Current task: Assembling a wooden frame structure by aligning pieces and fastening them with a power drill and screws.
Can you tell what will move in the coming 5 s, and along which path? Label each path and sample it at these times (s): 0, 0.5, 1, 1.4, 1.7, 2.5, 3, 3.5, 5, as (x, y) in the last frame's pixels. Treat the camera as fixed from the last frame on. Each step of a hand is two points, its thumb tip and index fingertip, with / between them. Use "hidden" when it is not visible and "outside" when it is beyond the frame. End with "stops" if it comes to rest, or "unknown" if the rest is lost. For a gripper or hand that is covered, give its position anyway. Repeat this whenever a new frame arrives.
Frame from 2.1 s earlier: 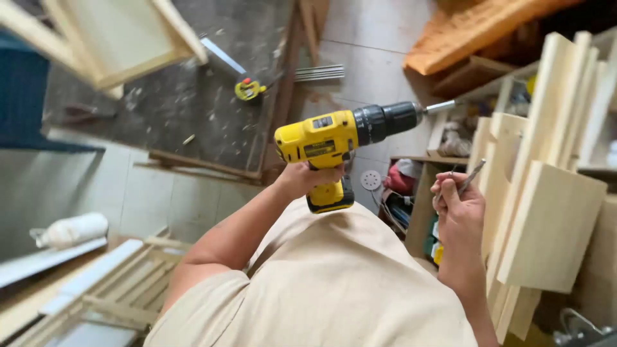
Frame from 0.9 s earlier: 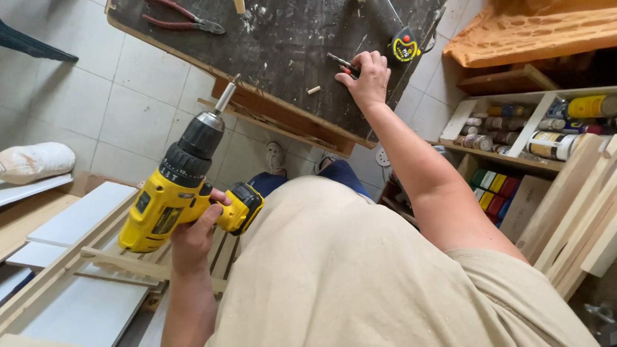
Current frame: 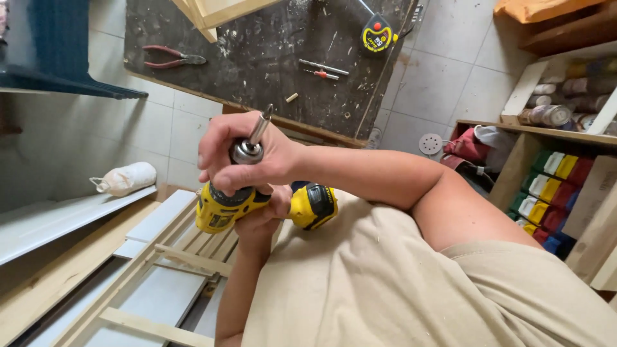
yellow cordless drill: (229, 198) (221, 198) (210, 200) (205, 198) (209, 193) (224, 197) (221, 208) (240, 216) (206, 206)
screwdriver bit in silver holder: (261, 125) (307, 67) (329, 91) stops
countersink bit with red collar: (321, 74) (321, 74) (321, 74) (315, 78) (240, 93) (231, 146) (189, 174) (200, 232) (203, 184)
left hand: (271, 214)/(267, 189) (262, 208)/(257, 194) (245, 209)/(242, 194) (240, 207)/(237, 191) (245, 206)/(242, 189) (259, 207)/(256, 188) (248, 210)/(257, 212) (260, 224)/(259, 209) (239, 216)/(231, 213)
right hand: (215, 184)/(200, 163) (287, 82)/(267, 77) (328, 90)/(332, 90) (324, 76)/(328, 74) (259, 89)/(260, 61) (256, 123)/(255, 109) (231, 124)/(211, 119) (252, 181)/(246, 180) (226, 165)/(212, 168)

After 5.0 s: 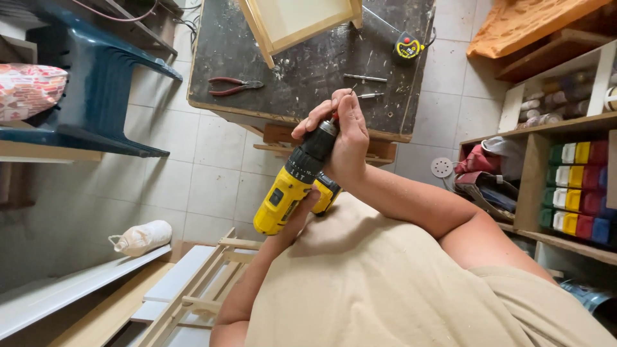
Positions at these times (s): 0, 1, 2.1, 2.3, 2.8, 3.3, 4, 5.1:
yellow cordless drill: (293, 183) (261, 188) (200, 174) (165, 170) (84, 133) (48, 35) outside outside
countersink bit with red collar: (338, 111) (296, 117) (232, 100) (178, 101) (92, 74) outside outside outside
left hand: (327, 188)/(316, 189) (273, 188)/(264, 188) (224, 173)/(221, 168) (179, 178)/(173, 178) (92, 141)/(89, 143) (57, 45)/(49, 46) outside outside
right hand: (352, 98)/(336, 105) (265, 112)/(279, 112) (190, 103)/(187, 87) (132, 98)/(138, 97) (52, 70)/(63, 73) outside outside outside

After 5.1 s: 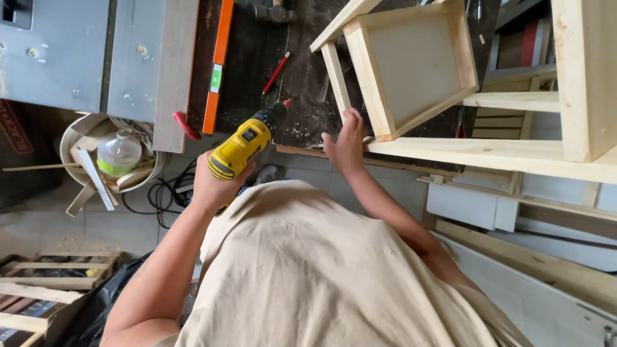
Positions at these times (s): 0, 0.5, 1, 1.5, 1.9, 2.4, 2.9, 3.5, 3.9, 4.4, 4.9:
yellow cordless drill: (248, 142) (254, 126) (256, 99) (316, 93) (328, 90) (339, 90) (336, 90) (335, 90) (343, 86) (376, 88) (383, 91)
countersink bit with red collar: (288, 102) (307, 99) (317, 104) hidden hidden hidden hidden hidden hidden hidden hidden
wooden drawer with white bottom: (413, 67) (413, 67) (413, 67) (413, 67) (413, 67) (413, 67) (401, 86) (460, 99) (497, 122) stops
left hand: (253, 163)/(239, 166) (260, 153)/(241, 147) (241, 121)/(234, 105) (298, 111)/(297, 89) (309, 102)/(308, 85) (319, 94)/(315, 86) (314, 91)/(313, 87) (310, 93)/(313, 85) (318, 88)/(317, 80) (341, 80)/(338, 79) (347, 82)/(340, 85)
right hand: (324, 134)/(344, 112) (329, 130)/(349, 107) (335, 123)/(352, 119) (343, 127)/(354, 114) (344, 123)/(359, 108) (348, 119)/(355, 110) (363, 120)/(353, 110) (427, 107)/(419, 88) (406, 122)/(398, 116) (338, 131)/(349, 118) (340, 132)/(347, 119)

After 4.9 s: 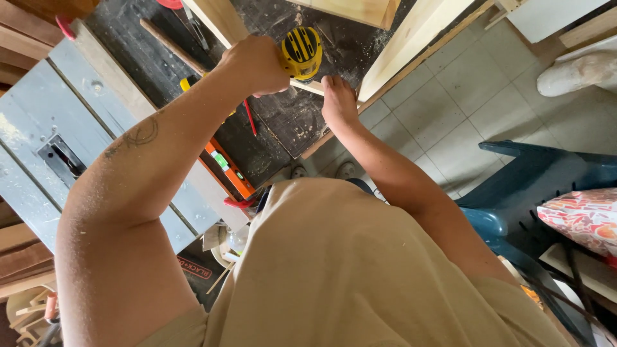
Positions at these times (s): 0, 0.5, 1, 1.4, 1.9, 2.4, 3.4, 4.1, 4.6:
yellow cordless drill: (300, 56) (304, 54) (310, 48) (302, 46) (300, 46) (299, 48) stops
left hand: (269, 84)/(268, 91) (280, 75)/(278, 81) (291, 68)/(283, 75) (286, 66)/(281, 68) (280, 67)/(280, 72) (280, 68)/(280, 74) (286, 69)/(282, 75) (283, 68)/(279, 76) (277, 73)/(279, 80)
right hand: (333, 98)/(327, 84) (330, 93)/(325, 85) (321, 31)/(297, 24) (286, 11)/(289, 28) (286, 13)/(289, 31) (286, 16)/(289, 34) (280, 23)/(283, 37) stops

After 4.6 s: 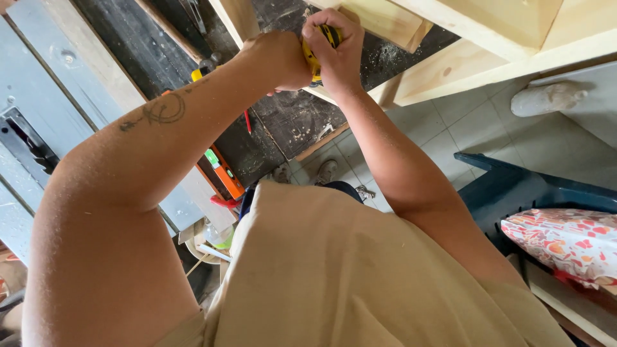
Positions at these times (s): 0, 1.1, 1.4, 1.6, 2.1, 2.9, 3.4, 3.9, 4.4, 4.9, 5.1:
left hand: (290, 75)/(290, 82) (299, 73)/(293, 76) (296, 73)/(292, 76) (296, 75)/(292, 74) stops

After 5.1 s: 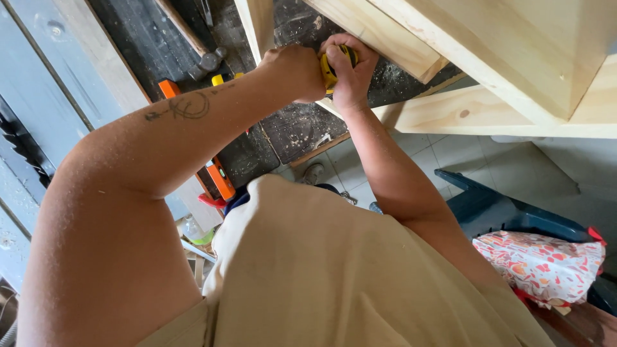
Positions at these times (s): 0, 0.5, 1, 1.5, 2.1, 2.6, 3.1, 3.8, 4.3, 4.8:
yellow cordless drill: (333, 67) (332, 68) (332, 69) (332, 70) (337, 63) (338, 67) (335, 47) (234, 186) (238, 188) (253, 178)
countersink bit with red collar: hidden hidden hidden hidden hidden hidden hidden (285, 100) (299, 103) (294, 97)
left hand: (310, 89)/(307, 85) (311, 90)/(308, 86) (311, 91)/(308, 88) (310, 94)/(307, 90) (311, 90)/(309, 73) (310, 103)/(307, 84) (301, 86)/(296, 77) (236, 193)/(229, 163) (243, 178)/(241, 162) (254, 177)/(248, 154)
right hand: (330, 49)/(323, 53) (330, 50)/(323, 53) (329, 53)/(322, 53) (328, 54)/(321, 54) (331, 103)/(342, 84) (329, 140)/(330, 100) (321, 140)/(331, 100) (285, 146)/(261, 135) (257, 195)/(233, 149) (247, 159)/(246, 143)

